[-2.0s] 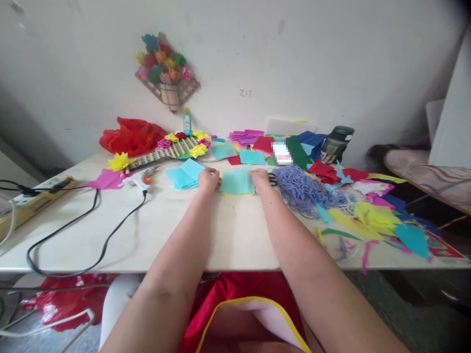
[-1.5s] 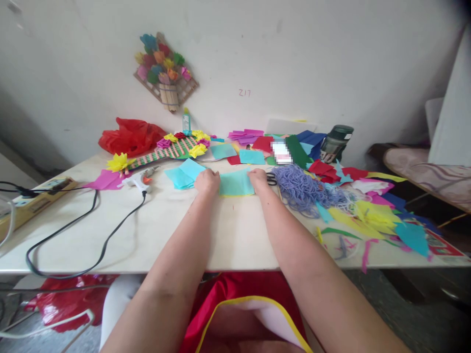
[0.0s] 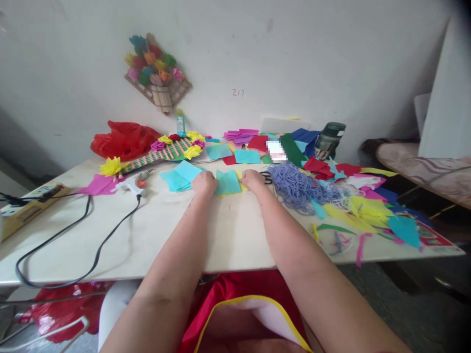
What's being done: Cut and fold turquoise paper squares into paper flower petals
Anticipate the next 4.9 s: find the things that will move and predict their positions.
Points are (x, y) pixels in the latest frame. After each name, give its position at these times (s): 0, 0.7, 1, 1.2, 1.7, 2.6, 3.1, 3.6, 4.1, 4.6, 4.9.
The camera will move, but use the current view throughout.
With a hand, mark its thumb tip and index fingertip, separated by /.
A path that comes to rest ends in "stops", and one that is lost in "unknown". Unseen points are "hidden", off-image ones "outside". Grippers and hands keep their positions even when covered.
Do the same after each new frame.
yellow paper square: (237, 182) (217, 164) (225, 168) (240, 164) (211, 168) (216, 161) (240, 163) (233, 167) (234, 173) (229, 175) (229, 176)
left hand: (214, 182)/(214, 181) (217, 179)/(216, 180) (217, 180)/(216, 182) (218, 180)/(216, 182) (215, 171)/(214, 171) (221, 172)/(222, 171) (222, 175)/(220, 175) (219, 179)/(215, 179) (220, 184)/(216, 179) (216, 183)/(212, 173) (215, 183)/(213, 173)
right hand: (241, 180)/(243, 179) (230, 160)/(228, 161) (238, 163)/(237, 166) (248, 159)/(248, 162) (222, 165)/(224, 166) (229, 162)/(231, 163) (247, 159)/(249, 159) (242, 163)/(243, 162) (244, 168)/(243, 165) (239, 170)/(239, 168) (240, 172)/(239, 169)

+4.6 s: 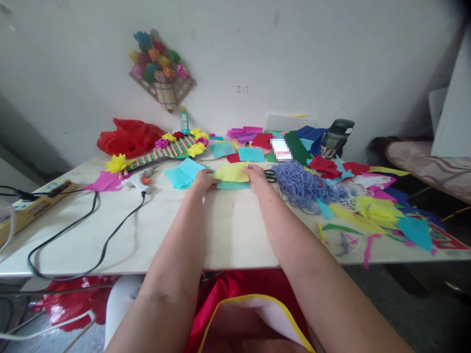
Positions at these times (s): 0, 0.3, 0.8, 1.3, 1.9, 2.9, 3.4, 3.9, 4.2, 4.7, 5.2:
right hand: (243, 168)/(243, 166) (243, 170)/(242, 167) (243, 172)/(240, 168) (244, 170)/(242, 162) (249, 172)/(243, 163) (244, 174)/(238, 167) (244, 174)/(237, 168) (243, 174)/(236, 168) (241, 175)/(236, 169) (243, 174)/(239, 168) (242, 179)/(236, 172)

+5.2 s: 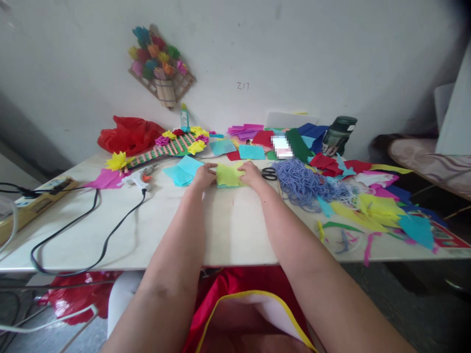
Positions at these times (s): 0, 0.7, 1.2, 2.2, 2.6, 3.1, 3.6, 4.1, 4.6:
yellow paper square: (230, 176) (229, 176) (229, 176) (230, 177) (232, 177) (232, 177) (232, 175) (231, 173) (236, 166)
left hand: (218, 177)/(218, 166) (217, 175)/(216, 166) (220, 176)/(215, 174) (219, 176)/(218, 176) (219, 176)/(218, 176) (218, 176)/(218, 177) (218, 174)/(217, 175) (219, 170)/(218, 173) (225, 163)/(222, 167)
right hand: (242, 177)/(237, 170) (221, 182)/(223, 173) (220, 181)/(223, 172) (236, 181)/(230, 174) (244, 181)/(237, 175) (247, 184)/(241, 175) unknown

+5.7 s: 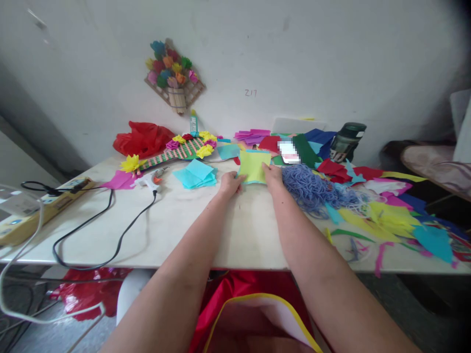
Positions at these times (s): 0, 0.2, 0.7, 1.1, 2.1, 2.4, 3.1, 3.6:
yellow paper square: (255, 166) (255, 165) (254, 163) (252, 164) (246, 167) (245, 168) (234, 171) (237, 177)
turquoise paper square: (253, 181) (253, 181) (248, 181) (247, 182) (207, 161) (195, 169) (193, 174) (193, 174)
left hand: (248, 175)/(241, 182) (249, 175)/(241, 182) (246, 174)/(240, 181) (242, 170)/(237, 179) (198, 163)/(203, 165) (183, 169)/(188, 170) (223, 166)/(217, 165) (224, 174)/(223, 179)
right hand: (262, 163)/(262, 171) (264, 163)/(266, 172) (263, 161)/(265, 171) (262, 161)/(263, 171) (258, 162)/(259, 173) (257, 163)/(256, 173) (246, 165)/(248, 175) (254, 165)/(251, 168)

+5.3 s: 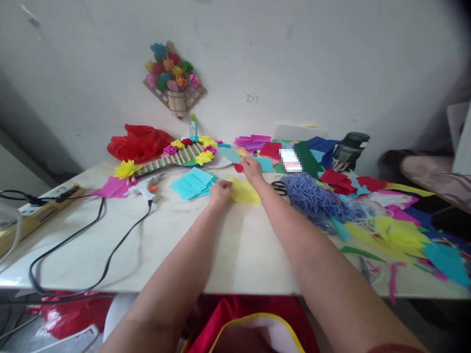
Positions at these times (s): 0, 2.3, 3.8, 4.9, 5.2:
yellow paper square: (244, 191) (237, 207) (237, 207) (235, 207) (239, 202)
turquoise paper square: (231, 155) (239, 194) (236, 194) (236, 193) (238, 187)
right hand: (242, 158)/(238, 160) (248, 187)/(246, 185) (250, 189)/(245, 185) (251, 186)/(253, 177) (252, 174)/(253, 176)

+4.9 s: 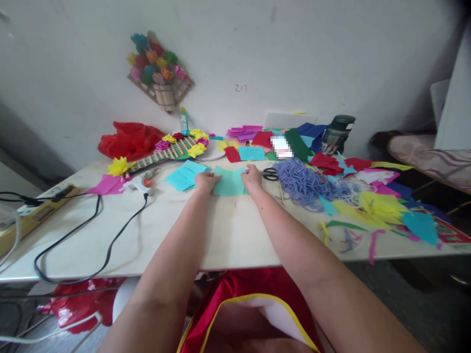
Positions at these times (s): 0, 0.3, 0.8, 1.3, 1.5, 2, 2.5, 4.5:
yellow paper square: (230, 195) (233, 190) (236, 189) (226, 160) (224, 162) (224, 164) (219, 188) hidden
turquoise paper square: (229, 181) (230, 175) (231, 172) (233, 177) (234, 179) (233, 181) (232, 178) (231, 178)
left hand: (221, 176)/(216, 177) (222, 169)/(216, 171) (222, 166)/(218, 166) (222, 169)/(219, 175) (222, 168)/(219, 177) (226, 170)/(226, 168) (222, 166)/(220, 169) (225, 166)/(227, 170)
right hand: (244, 174)/(246, 166) (244, 163)/(245, 165) (241, 163)/(242, 167) stops

